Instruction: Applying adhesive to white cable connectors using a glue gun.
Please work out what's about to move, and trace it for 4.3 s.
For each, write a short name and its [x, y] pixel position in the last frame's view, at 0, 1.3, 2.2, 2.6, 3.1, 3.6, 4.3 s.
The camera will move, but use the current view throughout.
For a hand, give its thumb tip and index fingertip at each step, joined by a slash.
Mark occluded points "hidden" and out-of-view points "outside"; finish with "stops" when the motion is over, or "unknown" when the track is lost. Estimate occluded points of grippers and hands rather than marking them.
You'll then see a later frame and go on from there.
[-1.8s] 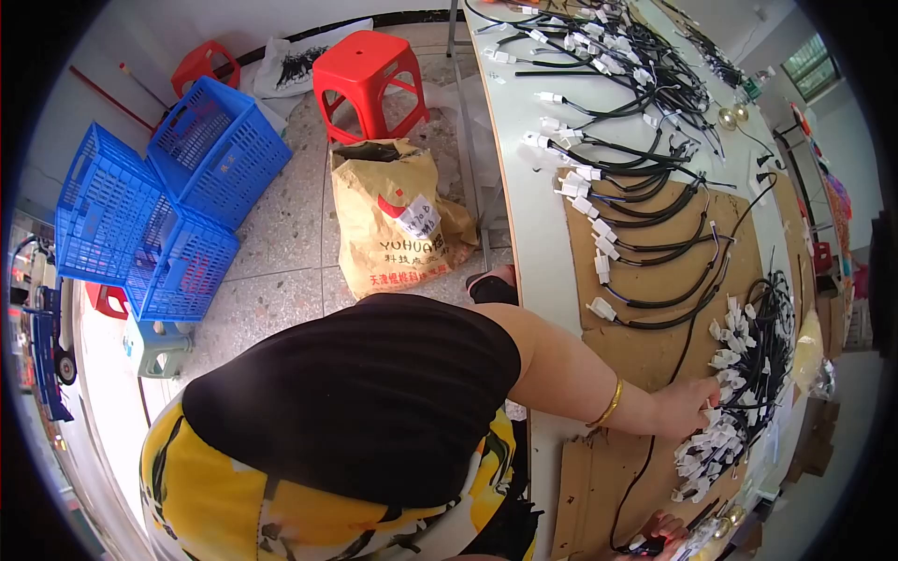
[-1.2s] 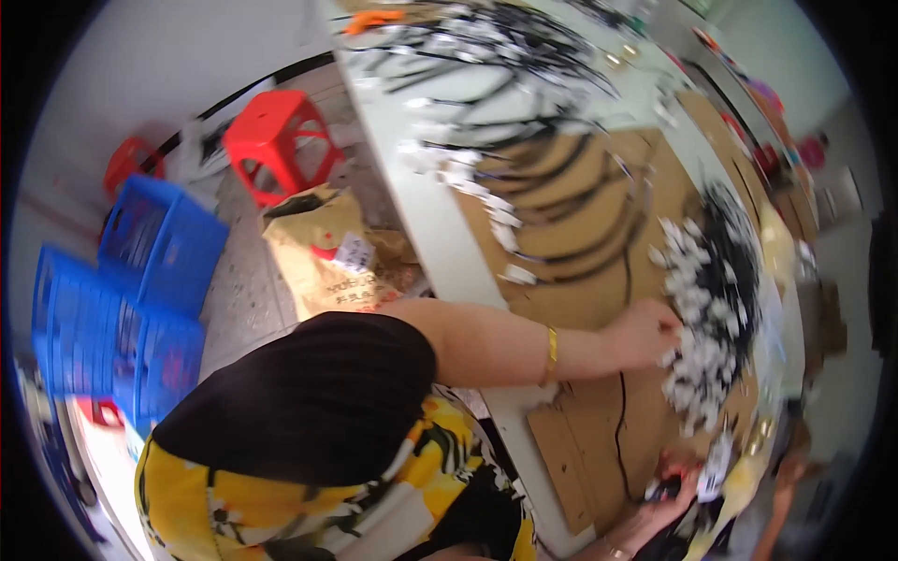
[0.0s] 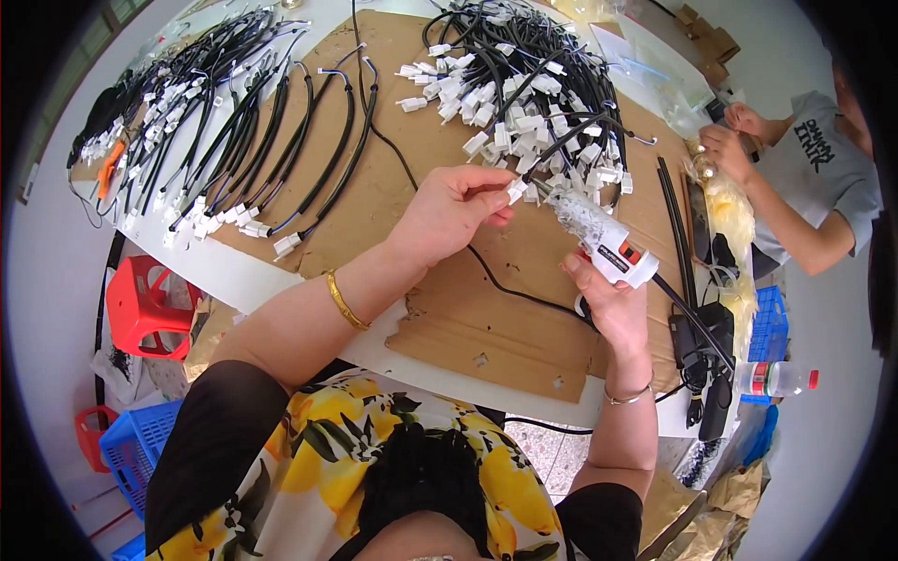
white hot glue gun: [606, 241] [609, 245] [610, 245] [612, 244] [611, 242] [617, 239] [658, 219]
black cable with white connector: [578, 129] [579, 134] [579, 140] [581, 145] [578, 142] [580, 127] [622, 65]
left hand: [504, 194]/[517, 180] [502, 191]/[517, 177] [498, 186]/[514, 174] [499, 190]/[518, 178] [496, 188]/[505, 168] [488, 177]/[496, 158] [499, 34]/[529, 42]
right hand: [568, 260]/[576, 253] [570, 262]/[581, 255] [572, 264]/[582, 256] [570, 264]/[583, 254] [578, 260]/[584, 258] [577, 256]/[586, 244] [626, 225]/[618, 225]

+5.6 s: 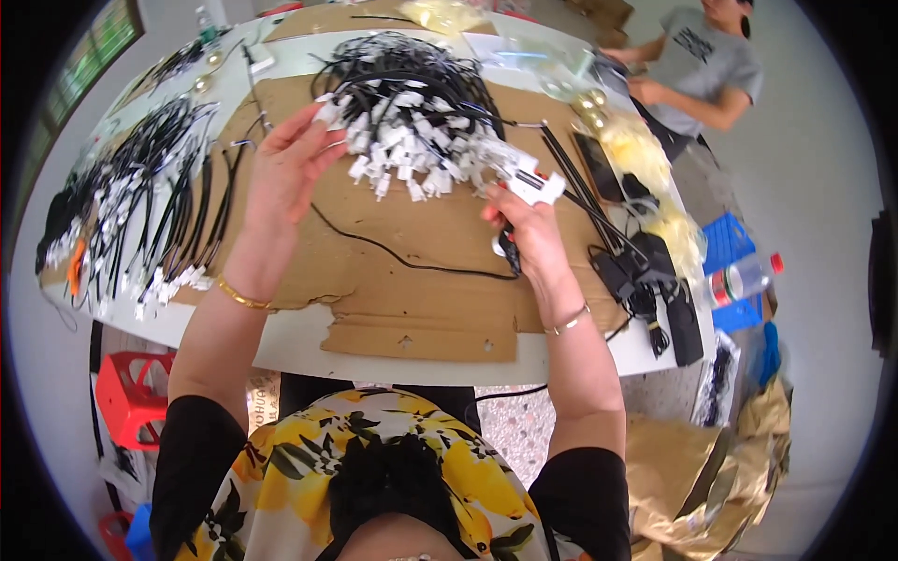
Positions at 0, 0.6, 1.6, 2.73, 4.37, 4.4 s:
black cable with white connector: [421, 80] [427, 94] [430, 112] [135, 189] [243, 210] [244, 209]
left hand: [319, 125]/[325, 106] [332, 138]/[338, 123] [352, 154]/[358, 140] [107, 242]/[108, 241] [214, 273]/[203, 258] [215, 272]/[204, 256]
right hand: [493, 191]/[489, 192] [491, 191]/[483, 193] [497, 187]/[495, 189] [511, 192]/[513, 203] [495, 199]/[498, 208] [495, 199]/[498, 208]

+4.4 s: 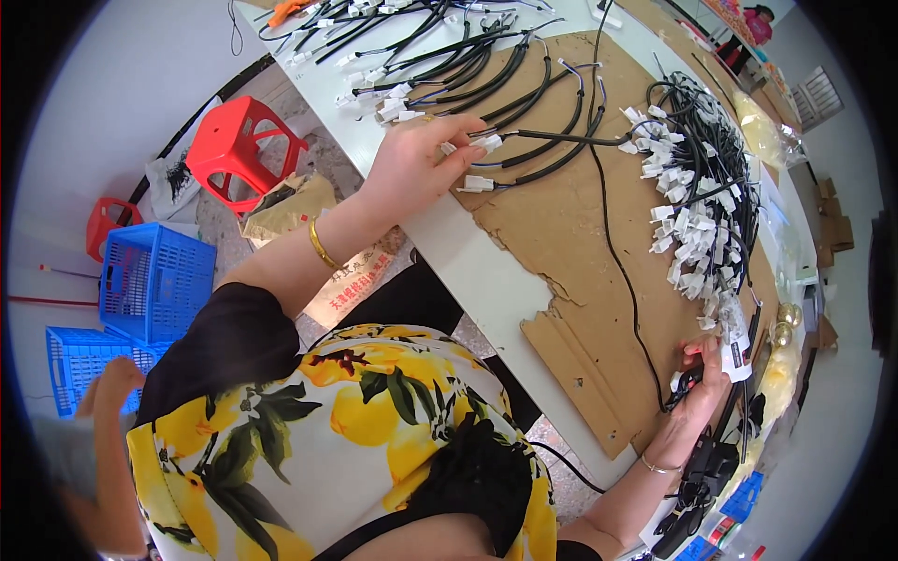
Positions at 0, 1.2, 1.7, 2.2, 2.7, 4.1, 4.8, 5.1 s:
black cable with white connector: [564, 137] [563, 135] [604, 46] [551, 123] [544, 135] [549, 156] stops
black cable with white connector: [546, 146] [548, 137] [564, 120] [547, 161] [545, 160] [539, 165] stops
left hand: [477, 152]/[482, 129] [475, 145]/[484, 130] [530, 40]/[523, 28] [459, 147]/[458, 132] [449, 154]/[454, 139] [417, 119]/[442, 101] [381, 34]/[390, 20] outside

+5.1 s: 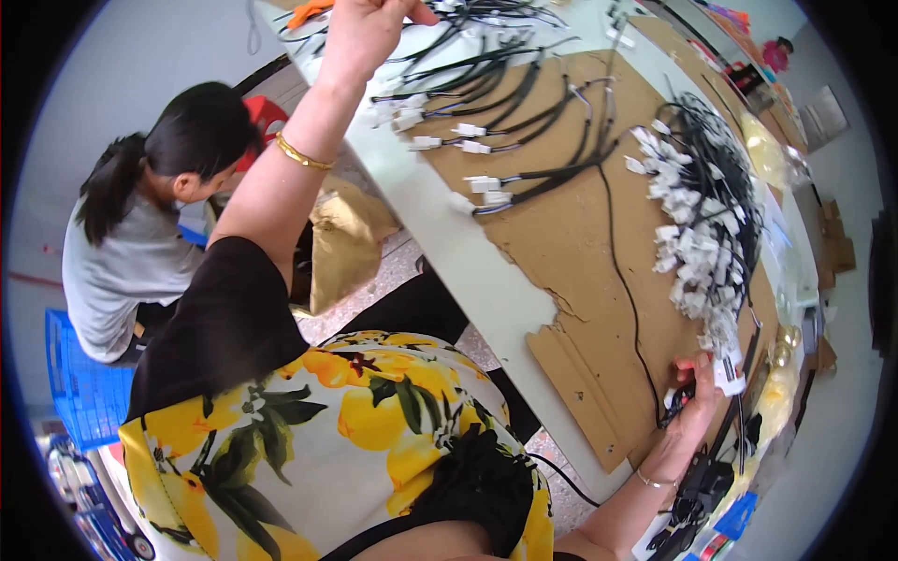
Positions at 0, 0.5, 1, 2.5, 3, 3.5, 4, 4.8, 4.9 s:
white hot glue gun: [725, 359] [722, 353] [729, 352] [787, 365] [743, 358] [725, 354] [734, 348] [747, 346] [746, 347]
black cable with white connector: hidden hidden hidden hidden [719, 231] [720, 230] [721, 225] [718, 204] [720, 208]
left hand: outside [685, 176]/[682, 165] [673, 219]/[661, 215] [693, 269]/[700, 264] [673, 266]/[684, 250] [674, 263]/[677, 257] [678, 271]/[681, 265] [690, 266]/[690, 252] [689, 267]/[691, 253]
right hand: [701, 356]/[699, 354] [701, 352]/[695, 348] [706, 345]/[702, 345] [767, 358]/[755, 358] [719, 351]/[708, 350] [696, 346]/[698, 341] [709, 348]/[703, 344] [728, 347]/[714, 350] [732, 346]/[719, 350]

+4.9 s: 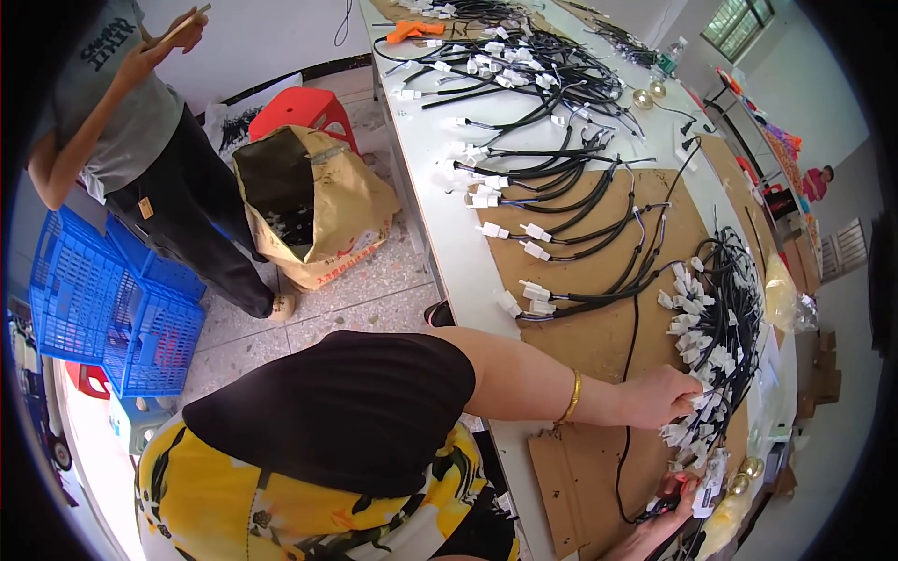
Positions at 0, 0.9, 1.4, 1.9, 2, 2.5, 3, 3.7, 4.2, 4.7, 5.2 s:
white hot glue gun: [710, 484] [707, 482] [706, 480] [704, 479] [704, 479] [703, 476] [704, 478] [704, 480] [690, 482] [683, 479] [692, 485]
black cable with white connector: [730, 365] [734, 363] [731, 365] [732, 369] [732, 368] [732, 370] [731, 369] [728, 369] [730, 388] [718, 387] [726, 385]
left hand: [686, 408]/[691, 397] [685, 412]/[686, 400] [683, 412]/[690, 400] [682, 411]/[688, 400] [683, 410]/[690, 398] [683, 404]/[698, 390] [681, 399]/[696, 386] [678, 386]/[689, 366] [676, 404]/[685, 394] [671, 408]/[680, 394] [677, 413]/[687, 401]
right hand: [699, 480]/[687, 481] [690, 483]/[683, 479] [692, 478]/[679, 478] [689, 477]/[678, 477] [690, 477]/[679, 477] [687, 476]/[677, 475] [688, 476]/[676, 477] [686, 471]/[683, 466] [670, 478]/[669, 471] [661, 471]/[667, 465] [668, 479]/[670, 470]

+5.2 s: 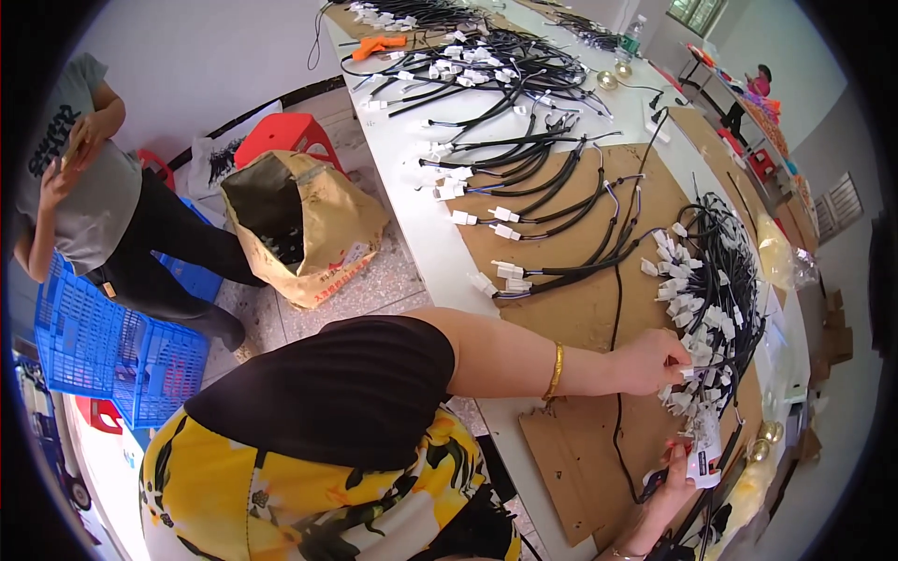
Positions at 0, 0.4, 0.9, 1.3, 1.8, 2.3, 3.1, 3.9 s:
white hot glue gun: [704, 453] [708, 452] [725, 450] [724, 456] [726, 464] [730, 455] [726, 443] [729, 441]
left hand: [677, 379]/[685, 366] [682, 360]/[688, 342] [614, 131]/[632, 115] [347, 55]/[350, 49] [366, 60]/[361, 58] [353, 30]/[352, 34] [330, 39]/[341, 47] [348, 59]/[353, 68]
right hand: [678, 449]/[680, 441] [685, 447]/[681, 443] [706, 443]/[705, 438] [710, 442]/[701, 438] [710, 456]/[705, 452] [712, 450]/[704, 449] [712, 433]/[717, 430] [716, 419]/[719, 415]

